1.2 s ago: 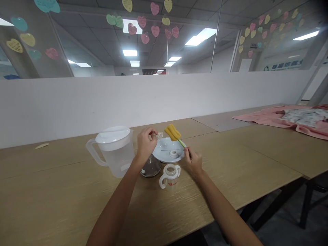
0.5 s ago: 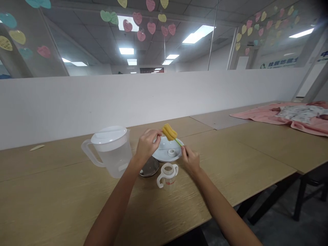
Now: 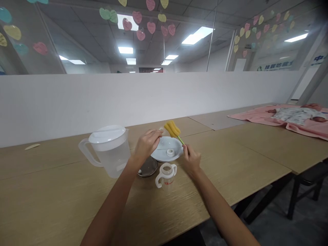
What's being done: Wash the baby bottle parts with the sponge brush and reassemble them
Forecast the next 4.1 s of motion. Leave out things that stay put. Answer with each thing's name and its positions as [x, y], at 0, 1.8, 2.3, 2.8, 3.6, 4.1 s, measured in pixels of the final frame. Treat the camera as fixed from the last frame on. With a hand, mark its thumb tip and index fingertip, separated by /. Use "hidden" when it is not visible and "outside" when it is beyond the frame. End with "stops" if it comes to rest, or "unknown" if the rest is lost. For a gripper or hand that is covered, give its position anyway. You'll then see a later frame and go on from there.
yellow sponge brush with green handle: [176, 133] [174, 133] [174, 133] [173, 133] [168, 140] [174, 135]
clear bottle nipple: [162, 132] hidden hidden hidden [146, 162] hidden
white bottle screw ring: [170, 152] [170, 152] hidden hidden [148, 127] [145, 158]
left hand: [158, 137]/[162, 139] [170, 154]/[171, 153] unknown
right hand: [184, 147]/[183, 148] [183, 147]/[181, 149] [183, 147]/[181, 149] [183, 147]/[181, 149] [180, 150]/[181, 155] [184, 148]/[184, 155]

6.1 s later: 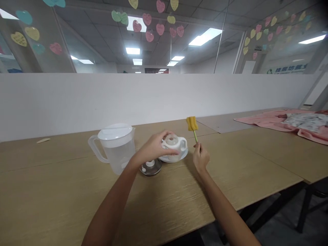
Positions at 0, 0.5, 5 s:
yellow sponge brush with green handle: [194, 129] [179, 135] [186, 155]
baby bottle with white handles: [172, 146] [160, 139] [185, 174]
left hand: [180, 153]/[176, 139] [166, 143]/[161, 131] [168, 140]/[171, 141]
right hand: [197, 144]/[193, 147] [189, 143]/[183, 148] [192, 146]/[193, 143]

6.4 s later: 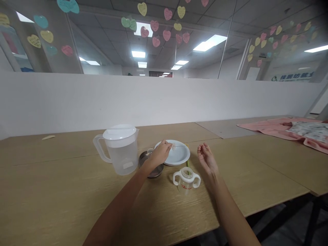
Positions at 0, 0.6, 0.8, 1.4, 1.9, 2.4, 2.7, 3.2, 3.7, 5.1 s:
clear bottle nipple: [172, 146] [177, 147] [178, 146] [180, 150] [179, 152] [176, 152] [173, 146] [180, 150] [184, 151] [182, 153]
left hand: [170, 147]/[174, 149] [176, 147]/[179, 147] [176, 148]/[179, 146] [178, 150]/[180, 150] [175, 151]/[179, 152] [173, 150]/[176, 151] [171, 147]/[173, 147] [175, 151]/[178, 149] [177, 152]/[182, 151] [175, 154]/[180, 153]
right hand: [202, 147]/[204, 145] [191, 148]/[190, 148] [190, 149]/[188, 149] [188, 151]/[186, 151] [213, 156]/[187, 143] [219, 156]/[189, 144] [194, 149]/[191, 144] [190, 149]/[188, 149] [194, 147]/[187, 149] [202, 145]/[184, 146]

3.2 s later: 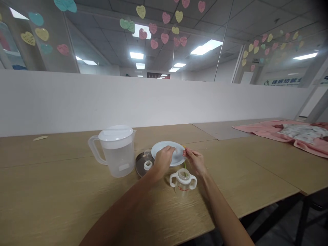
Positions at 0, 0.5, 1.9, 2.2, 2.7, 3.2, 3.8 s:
clear bottle nipple: [177, 151] [180, 153] [179, 155] [179, 154] [182, 154] stops
left hand: [172, 152]/[175, 151] [174, 154]/[179, 152] [172, 156]/[177, 154] [173, 155]/[177, 154] [176, 157]/[180, 156] [179, 158]/[183, 158] [177, 152]/[181, 152]
right hand: [187, 151]/[185, 150] [191, 149]/[184, 150] [198, 147]/[181, 147] [194, 148]/[183, 147] [192, 149]/[184, 147] [192, 148]/[186, 152] [189, 155]/[189, 153]

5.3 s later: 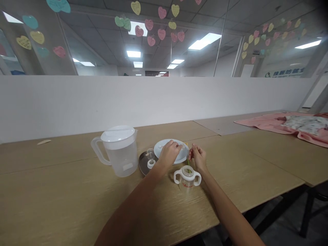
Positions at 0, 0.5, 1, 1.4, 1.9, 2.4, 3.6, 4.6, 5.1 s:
baby bottle with white handles: [187, 177] [187, 177] [187, 177] [187, 177] [187, 177] [187, 177] [187, 177] [180, 174] [180, 174]
clear bottle nipple: [183, 146] [186, 148] [175, 137] [171, 143] [174, 140] [178, 136] [195, 158] hidden hidden
left hand: [178, 151]/[181, 148] [181, 151]/[184, 150] [172, 139]/[176, 138] [170, 145]/[172, 143] [171, 159]/[175, 159] [179, 138]/[180, 137] [194, 159]/[198, 161] [183, 163]/[178, 163] unknown
right hand: [194, 144]/[193, 152] [198, 143]/[198, 156] [216, 148]/[211, 157] [206, 148]/[203, 156] [204, 148]/[201, 156] [196, 149]/[195, 156] [196, 149]/[196, 155] [192, 147]/[190, 155] [193, 146]/[190, 154]

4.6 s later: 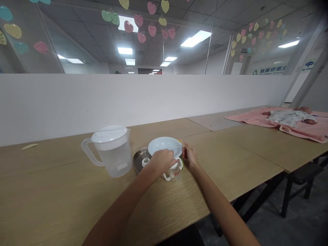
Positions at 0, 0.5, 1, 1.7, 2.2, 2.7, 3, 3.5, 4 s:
white bottle screw ring: [146, 162] [146, 162] [147, 163] [180, 150] [173, 152] [184, 152] [196, 159] [187, 159] [175, 161]
right hand: [185, 143]/[183, 151] [186, 143]/[183, 151] [185, 144]/[184, 152] [184, 156]/[190, 143] [164, 155]/[178, 149] [178, 152]/[178, 147] [188, 157]/[192, 152] [181, 159]/[185, 153] [173, 160]/[172, 155]

